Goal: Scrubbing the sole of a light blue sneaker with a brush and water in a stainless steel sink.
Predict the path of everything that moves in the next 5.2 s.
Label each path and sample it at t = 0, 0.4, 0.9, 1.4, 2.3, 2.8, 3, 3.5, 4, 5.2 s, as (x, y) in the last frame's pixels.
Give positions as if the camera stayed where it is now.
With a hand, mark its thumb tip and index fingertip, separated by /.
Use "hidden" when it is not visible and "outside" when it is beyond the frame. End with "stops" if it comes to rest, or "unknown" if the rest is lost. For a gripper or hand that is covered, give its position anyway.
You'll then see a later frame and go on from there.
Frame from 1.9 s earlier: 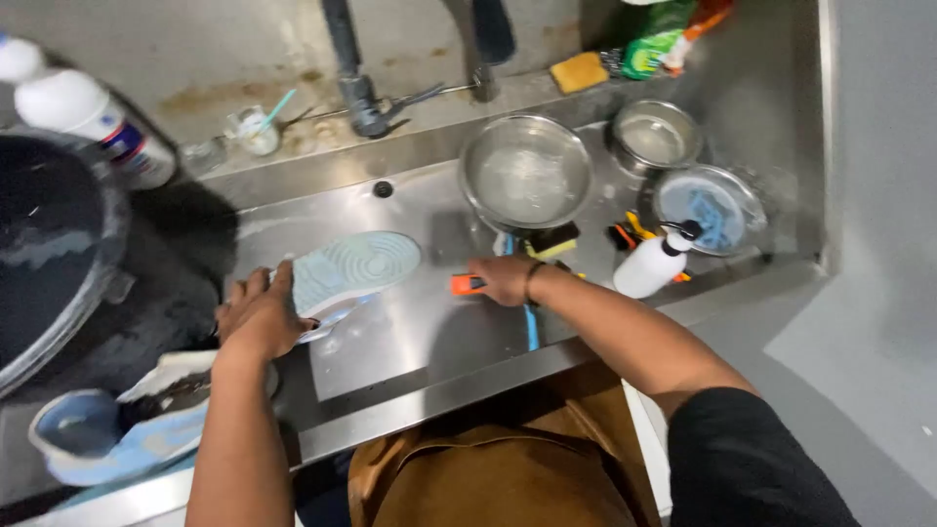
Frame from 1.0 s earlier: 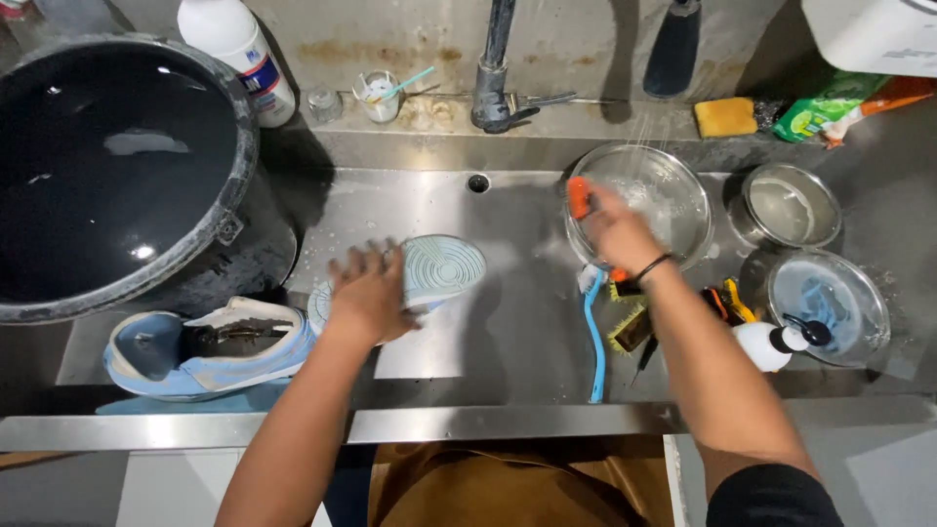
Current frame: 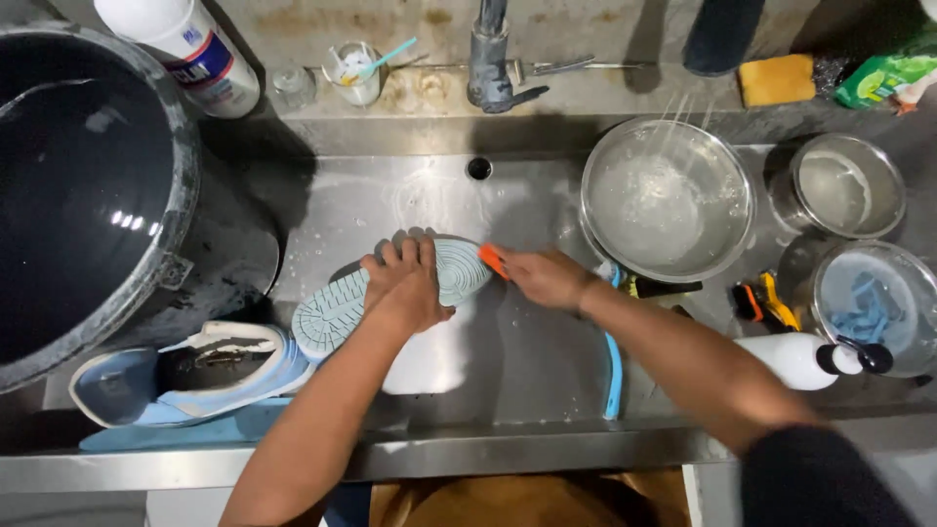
orange and black scrub brush: (509, 268) (486, 253) (501, 271) (501, 252) (520, 297) (499, 310) (586, 245) (500, 275) (471, 239) (511, 263)
right hand: (512, 264)/(492, 252) (485, 251)/(464, 236) (492, 277)/(470, 244) (494, 249)/(479, 232) (521, 298)/(510, 274) (498, 311)/(485, 289) (595, 249)/(576, 255) (493, 279)/(488, 254) (460, 241)/(451, 220) (513, 263)/(497, 252)

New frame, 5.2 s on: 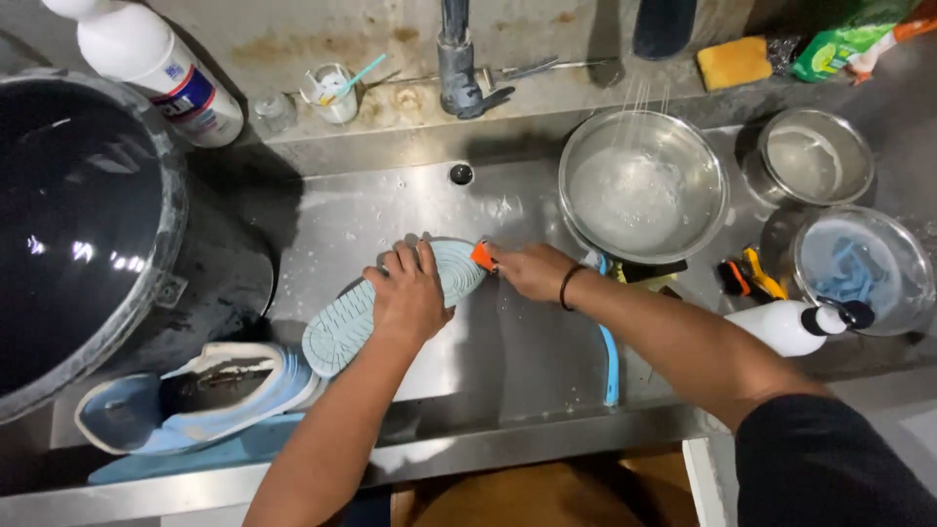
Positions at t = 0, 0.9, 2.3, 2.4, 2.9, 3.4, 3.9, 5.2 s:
orange and black scrub brush: (499, 262) (501, 270) (497, 275) (464, 233) (466, 240) (621, 193) (457, 242) (477, 251)
left hand: (456, 309)/(419, 245) (451, 306)/(414, 244) (449, 299)/(417, 241) (450, 303)/(415, 242) (455, 299)/(417, 237) (428, 331)/(376, 249) (435, 313)/(390, 248) (417, 291)/(399, 267)
right hand: (501, 261)/(485, 253) (500, 277)/(493, 280) (492, 281)/(479, 250) (467, 247)/(449, 213) (465, 251)/(452, 224) (617, 196)/(615, 206) (447, 250)/(445, 243) (473, 249)/(487, 257)

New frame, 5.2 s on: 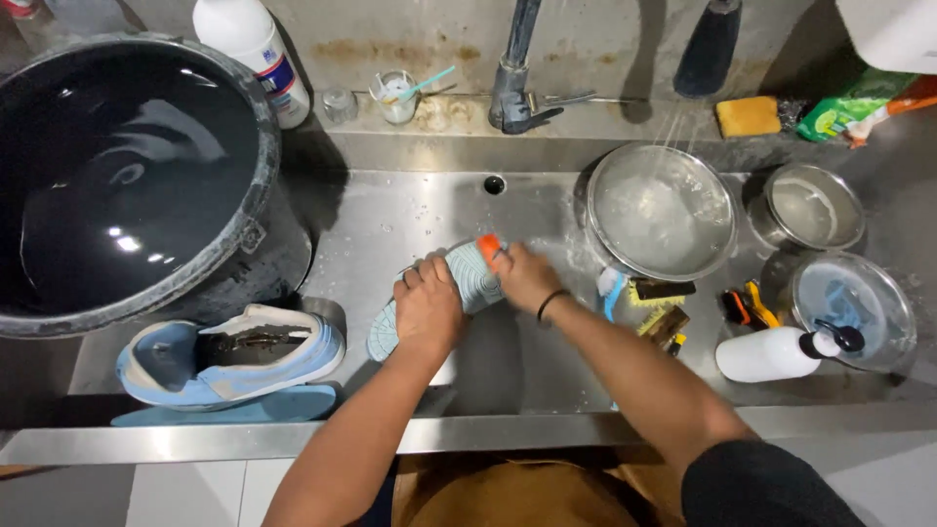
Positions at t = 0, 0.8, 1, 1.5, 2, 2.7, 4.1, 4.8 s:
light blue sneaker: (435, 297) (434, 307) (445, 303) (441, 303) (438, 306) (442, 301) (435, 267) (423, 271)
orange and black scrub brush: (502, 258) (487, 259) (519, 240) (499, 256) (494, 254) (485, 277) (507, 255) (499, 262)
left hand: (447, 284)/(434, 260) (438, 282)/(435, 273) (442, 288)/(435, 274) (469, 326)/(432, 270) (467, 326)/(428, 273) (461, 321)/(427, 267) (479, 309)/(466, 231) (469, 310)/(451, 236)
right hand: (499, 254)/(509, 265) (477, 255)/(485, 268) (507, 234)/(510, 252) (490, 253)/(497, 271) (485, 250)/(488, 268) (471, 282)/(486, 292) (497, 253)/(513, 271) (490, 265)/(506, 278)

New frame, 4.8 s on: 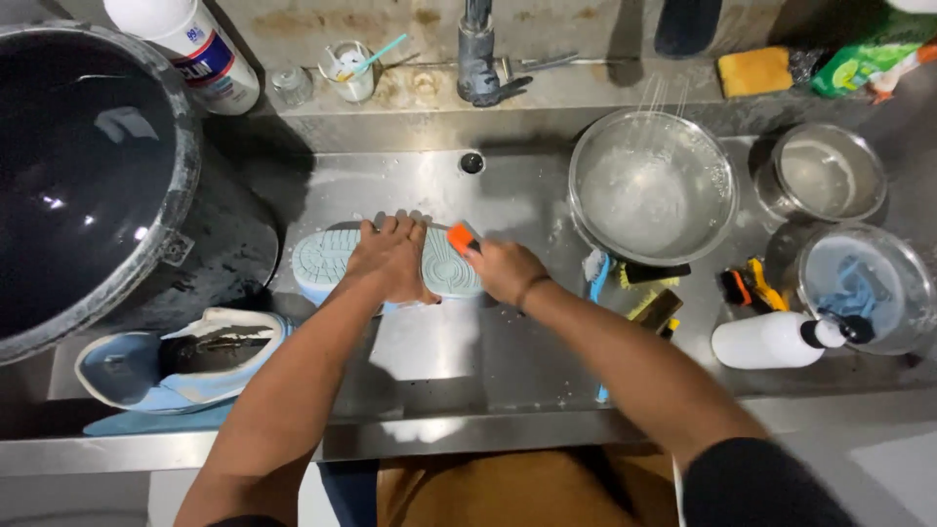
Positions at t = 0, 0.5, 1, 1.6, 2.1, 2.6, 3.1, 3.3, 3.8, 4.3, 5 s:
light blue sneaker: (391, 263) (391, 270) (392, 269) (395, 273) (382, 281) (392, 284) (398, 275) (400, 281) stops
orange and black scrub brush: (476, 249) (503, 296) (477, 231) (510, 290) (466, 247) (642, 204) (475, 257) (489, 231) (484, 296) (484, 254) (640, 193)
left hand: (441, 303)/(421, 223) (439, 308)/(421, 231) (441, 305)/(422, 232) (447, 310)/(424, 234) (441, 305)/(409, 234) (433, 321)/(403, 229) (447, 295)/(401, 228) (447, 298)/(403, 232) (449, 304)/(405, 238) stops
right hand: (465, 253)/(485, 264) (500, 294)/(519, 310) (469, 229)/(485, 245) (503, 288)/(523, 310) (455, 247)/(477, 260) (632, 221)/(656, 220) (466, 255)/(485, 278) (477, 227)/(501, 243) (476, 300)/(497, 321) (469, 253)/(491, 272) (626, 198)/(653, 215)

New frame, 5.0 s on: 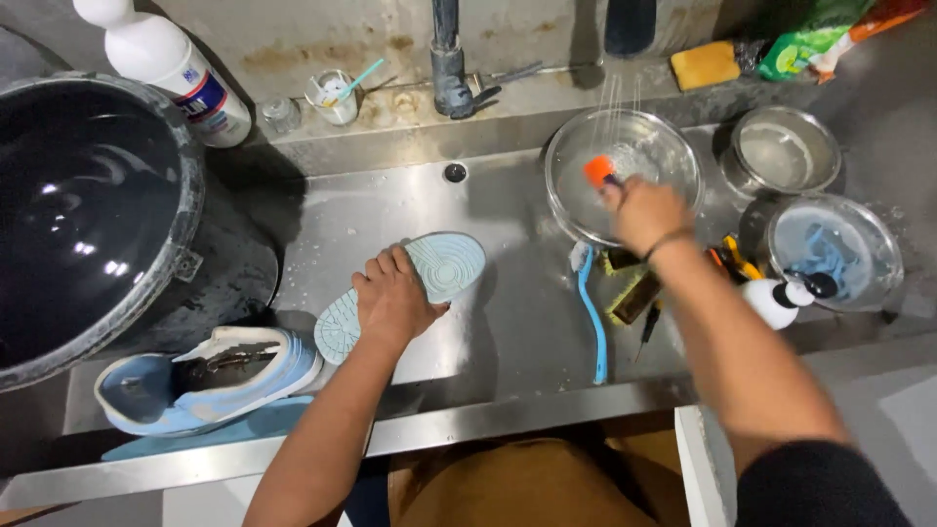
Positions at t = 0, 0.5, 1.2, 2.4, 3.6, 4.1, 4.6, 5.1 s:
light blue sneaker: (400, 294) (393, 297) (395, 291) (403, 295) (394, 288) (423, 280) (423, 288) (422, 292)
orange and black scrub brush: (613, 184) (450, 242) (465, 243) (490, 300) (602, 177) (487, 151) (473, 193) (430, 225)
left hand: (447, 307)/(395, 249) (447, 311)/(398, 251) (442, 305)/(397, 246) (445, 307)/(397, 251) (393, 278)/(354, 206) (440, 261)/(422, 202) (422, 278)/(404, 223) (415, 279)/(405, 240)
right hand: (600, 190)/(628, 204) (442, 249)/(462, 252) (453, 248)/(477, 253) (486, 299)/(499, 323) (594, 152)/(610, 184) (479, 127)/(498, 152) (464, 169)/(493, 186) (422, 195)/(457, 219)

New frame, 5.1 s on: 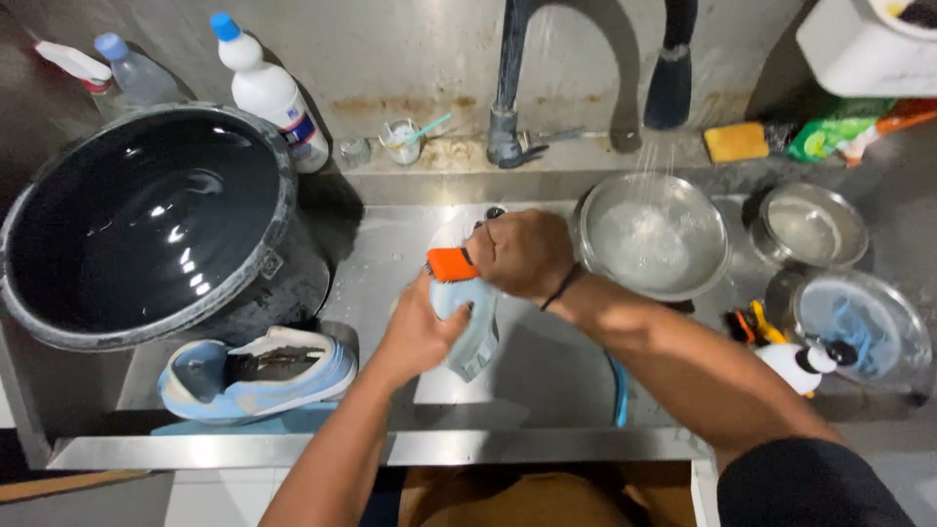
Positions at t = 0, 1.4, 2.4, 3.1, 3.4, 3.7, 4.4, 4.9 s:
light blue sneaker: (464, 315) (476, 297) (456, 301) (464, 329) (469, 325) (462, 330) (455, 327) (468, 302)
orange and black scrub brush: (477, 258) (539, 226) (622, 253) (530, 213) (516, 238) (525, 229) (548, 249) (577, 228)
left hand: (459, 303)/(455, 268) (490, 295)/(476, 233) (476, 307)/(423, 244) (489, 316)/(465, 248) (490, 320)/(467, 254) (477, 329)/(451, 259) (459, 330)/(433, 264) (487, 311)/(452, 239)
right hand: (474, 231)/(501, 255) (537, 205)/(557, 231) (625, 250)/(637, 257) (518, 207)/(547, 221) (505, 220)/(535, 231) (518, 230)/(542, 243) (545, 245)/(556, 259) (570, 210)/(590, 235)

